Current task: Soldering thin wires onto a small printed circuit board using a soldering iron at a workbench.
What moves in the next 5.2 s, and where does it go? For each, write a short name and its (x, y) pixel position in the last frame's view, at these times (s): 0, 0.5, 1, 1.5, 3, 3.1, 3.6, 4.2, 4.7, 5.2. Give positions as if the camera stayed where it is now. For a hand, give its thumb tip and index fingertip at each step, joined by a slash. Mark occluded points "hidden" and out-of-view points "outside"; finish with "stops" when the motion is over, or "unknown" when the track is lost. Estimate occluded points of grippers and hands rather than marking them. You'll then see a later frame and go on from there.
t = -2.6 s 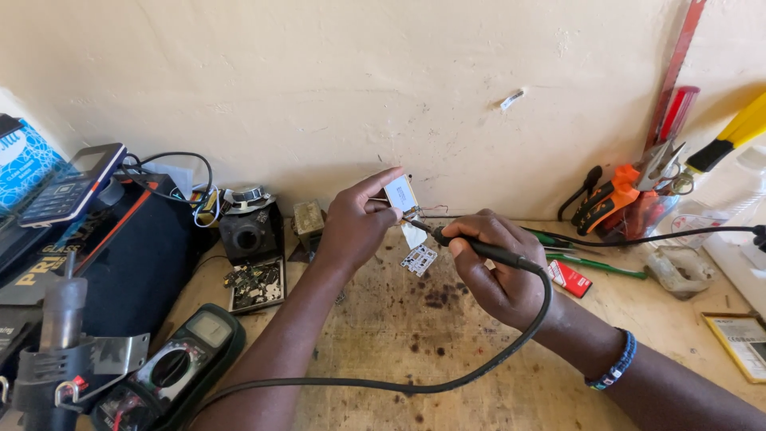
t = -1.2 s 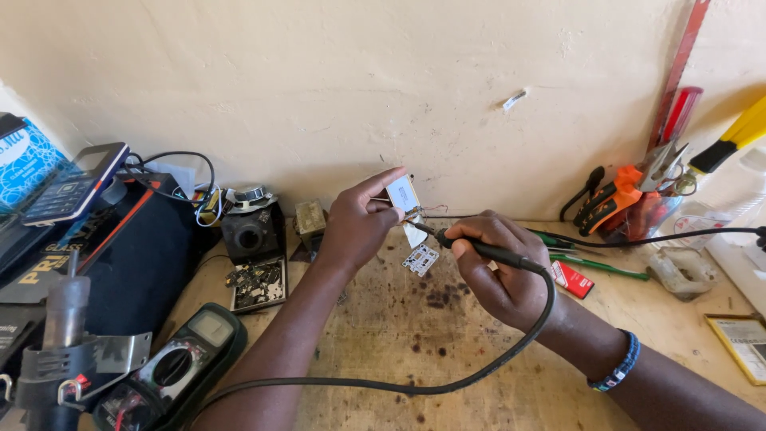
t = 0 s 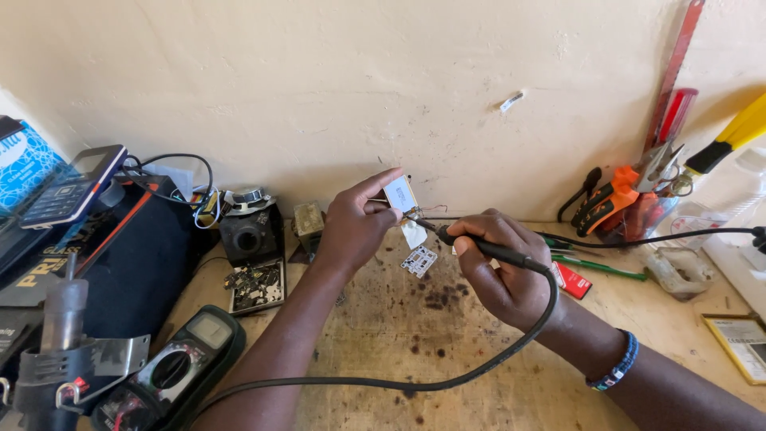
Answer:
small silver battery with thin wires and white tape: (400, 195) (399, 195) (399, 195) (399, 195) (399, 195) (399, 196) (399, 196) (382, 201) (381, 209) (376, 206)
left hand: (397, 217)/(400, 164) (396, 217)/(401, 165) (397, 217)/(400, 164) (397, 217)/(401, 164) (397, 217)/(400, 164) (396, 218)/(399, 166) (396, 217)/(399, 167) (392, 216)/(393, 182) (394, 216)/(386, 194) (388, 210)/(388, 188)

